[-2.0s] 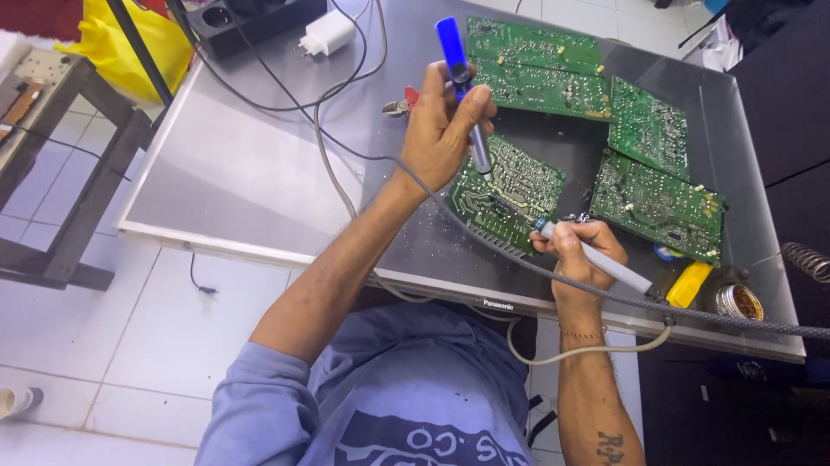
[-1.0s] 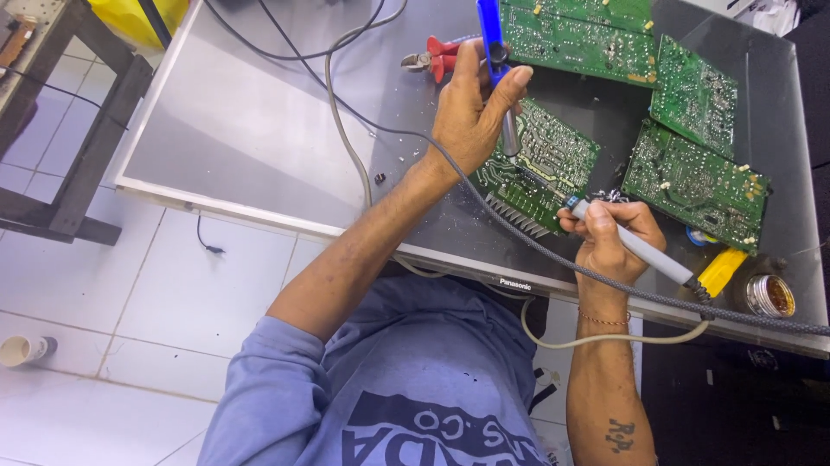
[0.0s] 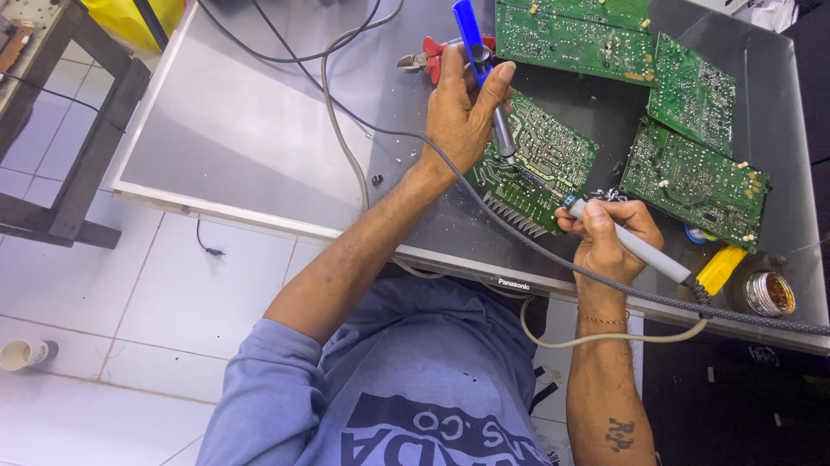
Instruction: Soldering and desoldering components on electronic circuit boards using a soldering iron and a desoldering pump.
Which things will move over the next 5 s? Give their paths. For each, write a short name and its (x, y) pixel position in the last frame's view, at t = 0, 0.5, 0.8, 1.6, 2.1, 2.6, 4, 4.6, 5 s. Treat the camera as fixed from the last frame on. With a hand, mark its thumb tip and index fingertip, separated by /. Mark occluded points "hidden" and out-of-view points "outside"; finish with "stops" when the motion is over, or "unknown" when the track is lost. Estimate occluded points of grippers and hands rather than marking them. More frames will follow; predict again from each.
blue and silver desoldering pump: (485, 78) (480, 80) (444, 58) (458, 143) stops
grey soldering iron: (612, 228) (625, 233) (620, 232) (618, 232) (611, 232) (593, 242) (602, 238) (604, 238) (629, 212)
left hand: (506, 67)/(491, 61) (496, 64)/(482, 59) (454, 31)/(443, 35) (494, 144)/(476, 130) (495, 144)/(483, 133) (491, 146)/(484, 133) (495, 145)/(481, 134) (489, 156)/(482, 138) (485, 153)/(484, 135)
right hand: (593, 206)/(591, 211) (605, 208)/(605, 213) (603, 208)/(604, 213) (599, 208)/(600, 215) (592, 210)/(595, 215) (567, 214)/(578, 220) (576, 212)/(585, 220) (577, 209)/(585, 218) (601, 191)/(606, 196)

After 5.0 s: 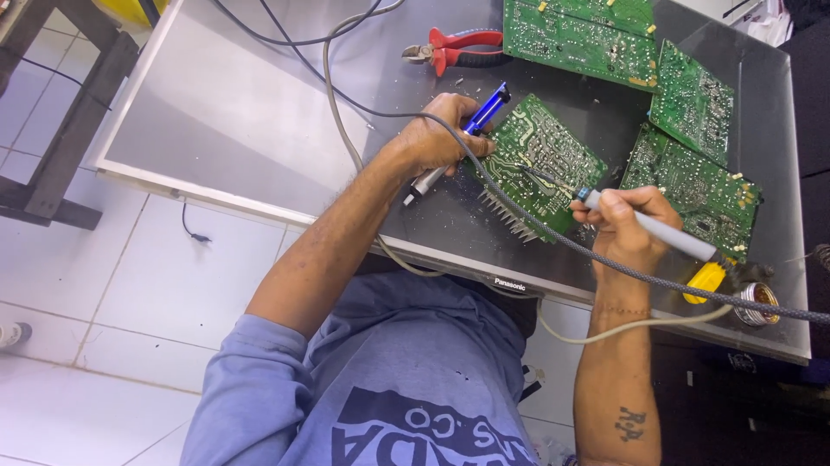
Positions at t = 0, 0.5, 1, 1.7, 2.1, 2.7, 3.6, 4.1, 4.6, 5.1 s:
blue and silver desoldering pump: (458, 142) (450, 136) (470, 115) (474, 110) (466, 114) stops
grey soldering iron: (630, 217) (629, 214) (628, 210) (635, 209) (629, 208) (627, 208) (627, 210) (628, 212) (612, 234) (605, 237)
left hand: (489, 152)/(488, 133) (486, 147)/(483, 130) (480, 135)/(492, 116) (492, 129)/(500, 117) (488, 128)/(493, 118) (492, 129)/(494, 118) (487, 130)/(491, 120) stops
right hand: (603, 195)/(607, 201) (605, 191)/(609, 197) (608, 187)/(609, 194) (615, 188)/(617, 194) (610, 183)/(614, 193) (610, 183)/(611, 193) (610, 185)/(613, 195) (611, 185)/(611, 197) (586, 203)/(596, 214) (578, 206)/(585, 217)

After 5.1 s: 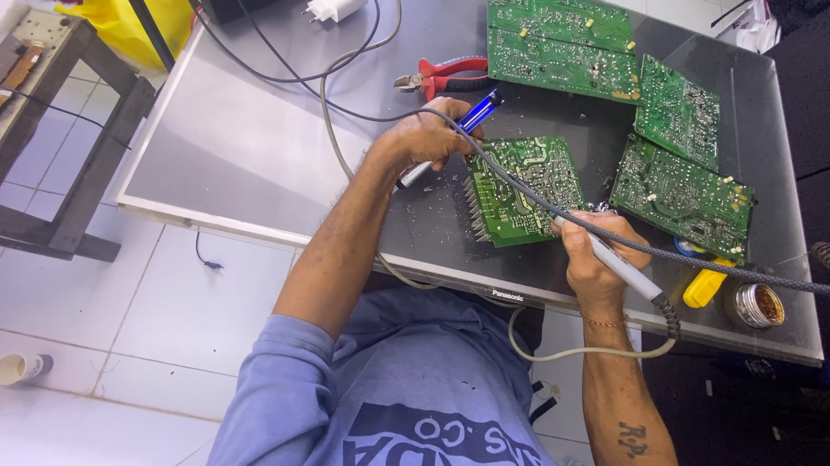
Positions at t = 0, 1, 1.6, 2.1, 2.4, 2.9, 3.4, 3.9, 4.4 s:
blue and silver desoldering pump: (450, 137) (448, 138) (448, 137) (443, 132) (461, 93) (504, 51) (525, 44) (535, 56) (503, 79)
grey soldering iron: (593, 243) (571, 252) (573, 252) (576, 250) (583, 252) stops
left hand: (473, 150)/(476, 139) (471, 153)/(475, 140) (472, 152)/(475, 139) (476, 143)/(472, 133) (499, 72)/(497, 74) outside/(553, 1) outside/(560, 43) (556, 11)/(559, 18) (536, 66)/(518, 50)
right hand: (565, 215)/(573, 226) (550, 226)/(557, 232) (555, 225)/(561, 233) (556, 222)/(563, 232) (561, 223)/(563, 226) (563, 222)/(562, 225) (565, 223)/(565, 226) (563, 223)/(570, 228) (564, 221)/(571, 229)

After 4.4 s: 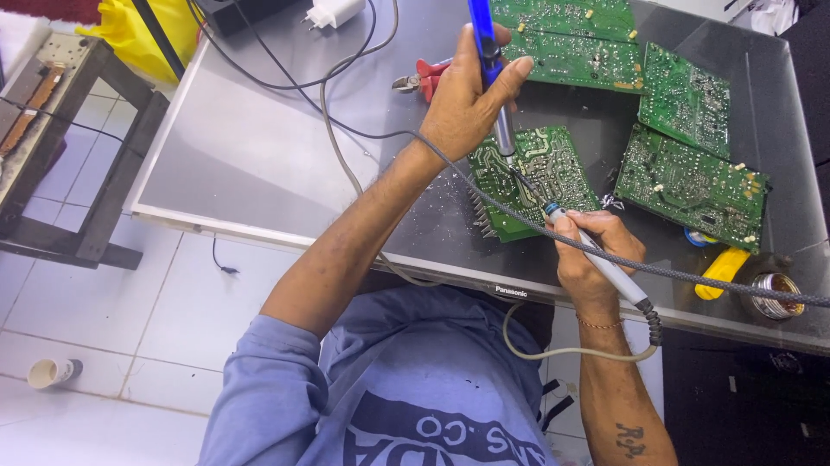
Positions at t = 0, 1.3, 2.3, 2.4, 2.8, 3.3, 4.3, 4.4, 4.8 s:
blue and silver desoldering pump: (493, 75) (492, 86) (445, 58) (441, 56) (453, 91) (457, 145) (455, 151) (455, 147) (452, 156)
grey soldering iron: (585, 242) (587, 243) (596, 242) (596, 244) (600, 243) (596, 242) (602, 239) (605, 235) (609, 235)
left hand: (525, 61)/(507, 45) (518, 73)/(503, 56) (452, 24)/(447, 21) (446, 18)/(438, 16) (475, 69)/(466, 67) (492, 143)/(475, 131) (489, 146)/(479, 144) stops
right hand: (563, 214)/(570, 222) (565, 216)/(569, 220) (577, 220)/(582, 222) (578, 220)/(580, 221) (579, 221)/(581, 221) (568, 217)/(576, 221) (579, 212)/(583, 218) (583, 211)/(586, 216) (590, 205)/(591, 214)

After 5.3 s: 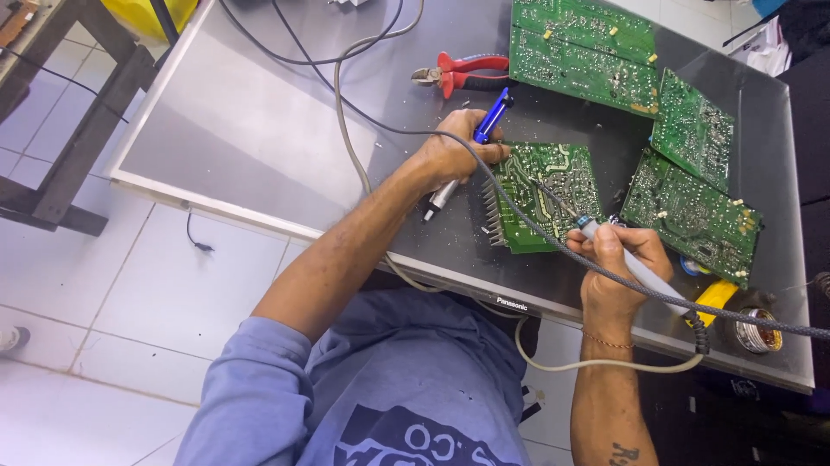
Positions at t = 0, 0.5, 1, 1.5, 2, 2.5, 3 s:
blue and silver desoldering pump: (469, 153) (486, 134) stops
grey soldering iron: (620, 254) (646, 230) (645, 231) (643, 232) (631, 246) stops
left hand: (508, 154)/(499, 143) (517, 147)/(517, 136) (530, 139)/(517, 135) stops
right hand: (606, 225)/(607, 231) (622, 209)/(624, 217) (622, 211)/(628, 222) (621, 211)/(625, 223) (615, 221)/(614, 225) stops

